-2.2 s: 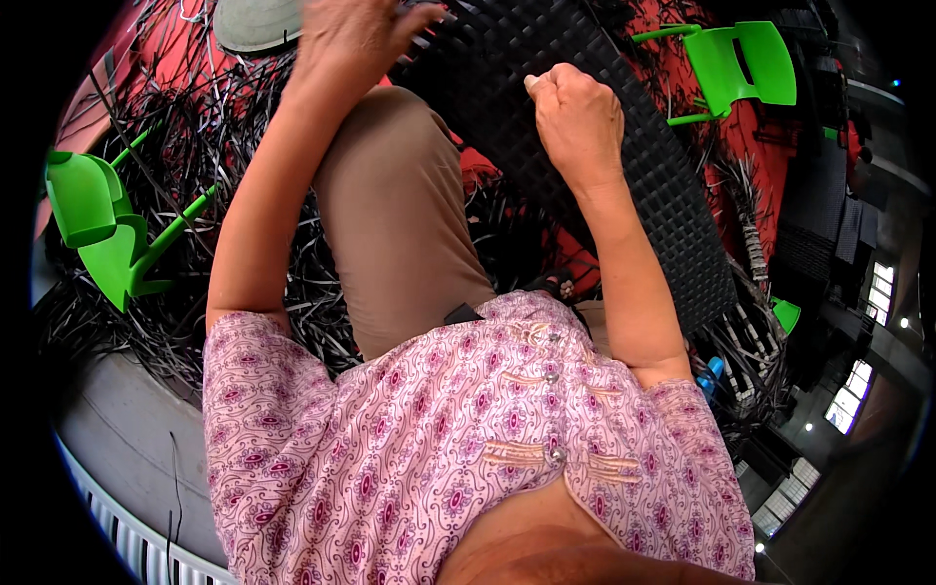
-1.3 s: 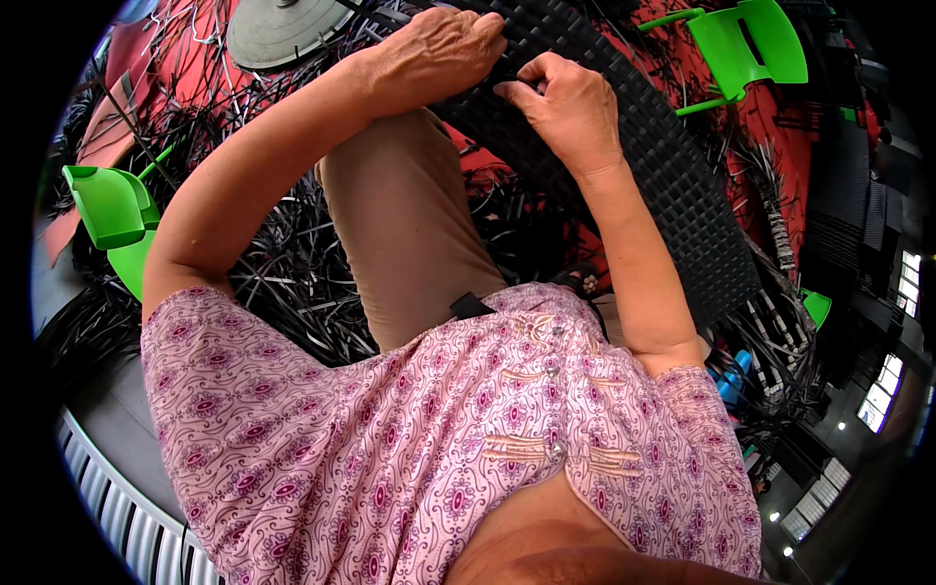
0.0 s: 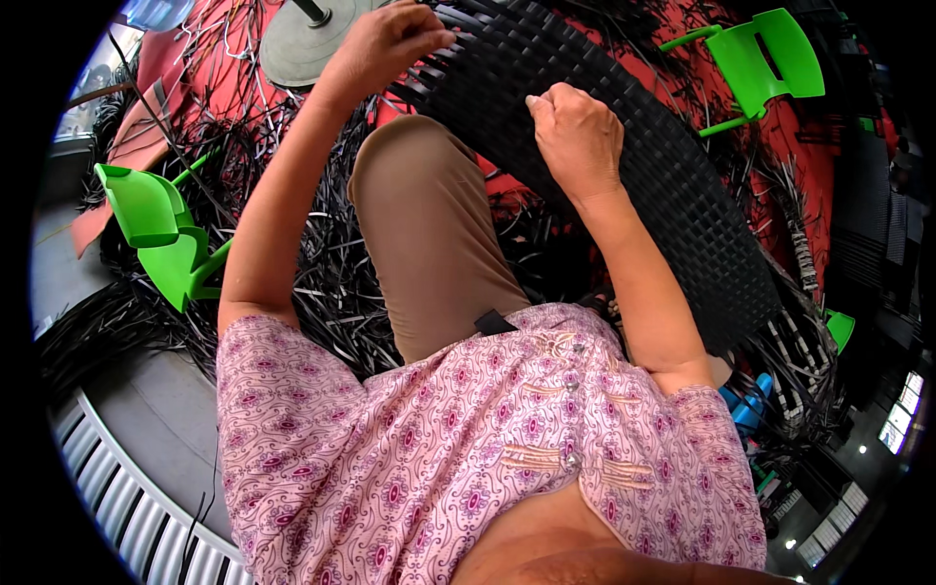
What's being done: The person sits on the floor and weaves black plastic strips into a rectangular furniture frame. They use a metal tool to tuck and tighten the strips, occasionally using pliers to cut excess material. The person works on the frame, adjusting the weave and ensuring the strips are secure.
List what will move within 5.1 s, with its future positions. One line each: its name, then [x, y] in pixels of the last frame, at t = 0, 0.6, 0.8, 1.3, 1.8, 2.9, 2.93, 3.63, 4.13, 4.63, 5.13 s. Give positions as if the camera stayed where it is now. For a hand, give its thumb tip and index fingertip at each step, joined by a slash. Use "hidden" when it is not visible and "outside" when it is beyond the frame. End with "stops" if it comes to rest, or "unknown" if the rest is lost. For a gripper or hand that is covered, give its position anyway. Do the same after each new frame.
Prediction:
black woven furniture frame: [632, 161] [628, 159] [632, 164] [616, 164] [599, 149] [667, 204] [664, 201] [660, 190] [651, 196] [659, 200] [647, 199]
black plastic weaving strip: [490, 70] [482, 79] [483, 73] [412, 49] hidden hidden hidden hidden hidden hidden hidden
left hand: [448, 38]/[433, 38] [437, 52]/[436, 48] [423, 40]/[419, 39] [366, 16]/[361, 13] [674, 263]/[679, 242] [590, 91]/[600, 61] [589, 92]/[600, 62] [547, 43]/[557, 26] [543, 42]/[545, 36] [603, 96]/[620, 81] [613, 93]/[618, 86]
right hand: [533, 97]/[550, 110] [528, 112]/[547, 113] [532, 129]/[548, 107] [639, 181]/[673, 155] [761, 241]/[759, 237] [627, 139]/[651, 115] [619, 132]/[642, 107] [621, 105]/[635, 104] [621, 113]/[628, 119] [654, 176]/[680, 157] [686, 165]/[693, 174]

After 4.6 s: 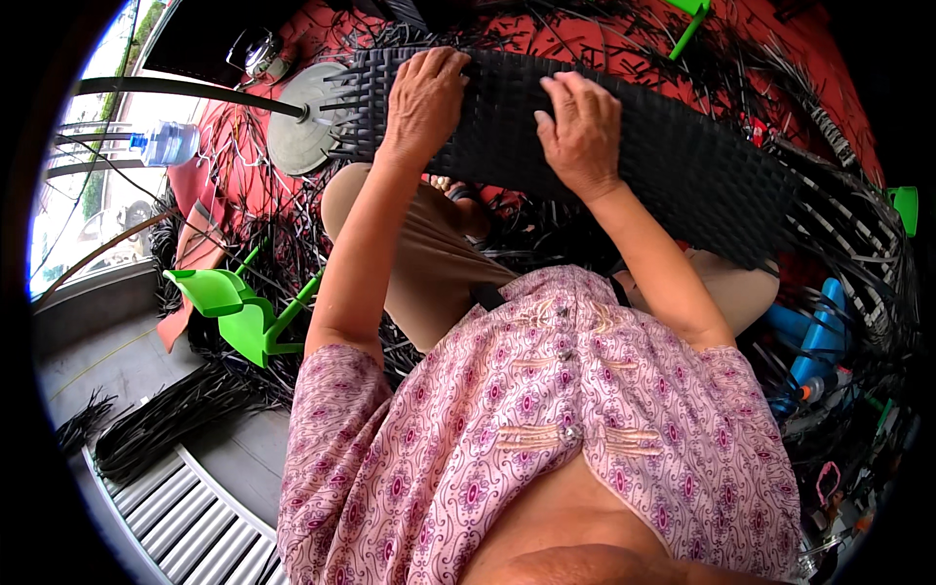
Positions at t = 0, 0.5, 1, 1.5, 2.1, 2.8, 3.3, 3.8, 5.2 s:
black woven furniture frame: [563, 132] [552, 136] [560, 145] [587, 150] [609, 160] [614, 148] [610, 152] [623, 92] [617, 100]
left hand: [461, 78]/[465, 58] [468, 70]/[465, 64] [480, 81]/[478, 74] [544, 98]/[544, 85] [607, 117]/[613, 104] [582, 82]/[587, 70] [669, 133]/[677, 119] [694, 76]/[698, 70] [727, 145]/[743, 132]
right hand: [544, 113]/[548, 82] [569, 86]/[578, 90] [568, 99]/[574, 100] [655, 128]/[664, 115] [654, 127]/[660, 131] [714, 131]/[729, 145] [703, 153]/[712, 145] [717, 95]/[727, 94] [769, 169]/[765, 173]

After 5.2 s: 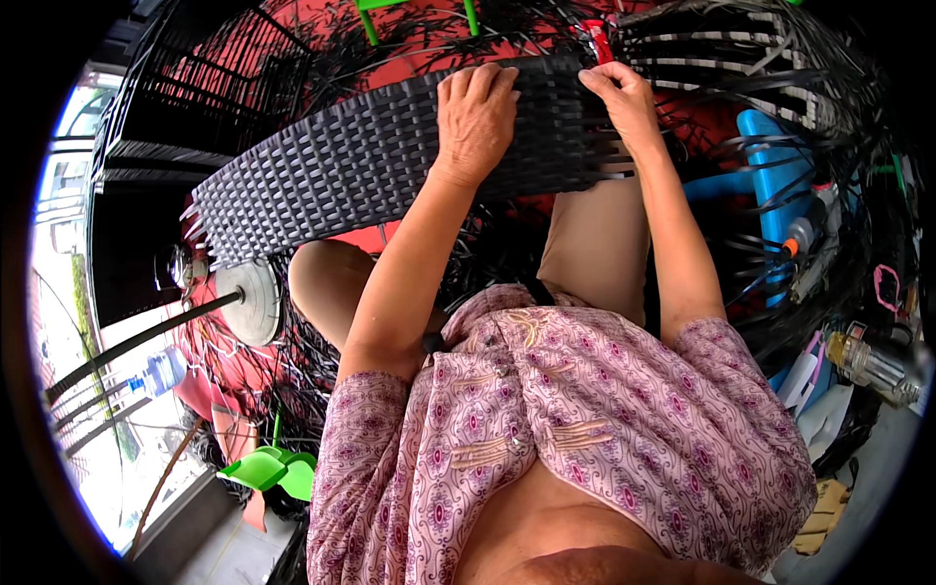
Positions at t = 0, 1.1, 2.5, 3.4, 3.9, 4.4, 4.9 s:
black woven furniture frame: [392, 149] [366, 178] [427, 241] [436, 294] [437, 298] [438, 281] [396, 267]
black plastic weaving strip: hidden hidden hidden hidden hidden [652, 215] [613, 124]
left hand: [513, 95]/[516, 71] [418, 78]/[400, 82] [479, 146]/[457, 149] [478, 198]/[463, 206] [484, 204]/[463, 214] [487, 199]/[466, 208] [487, 167]/[470, 166]
right hand: [582, 73]/[586, 77] [578, 88]/[567, 96] [657, 214]/[654, 208] [652, 213]/[653, 209] [652, 216]/[656, 216] [650, 206]/[648, 204] [625, 125]/[615, 121]

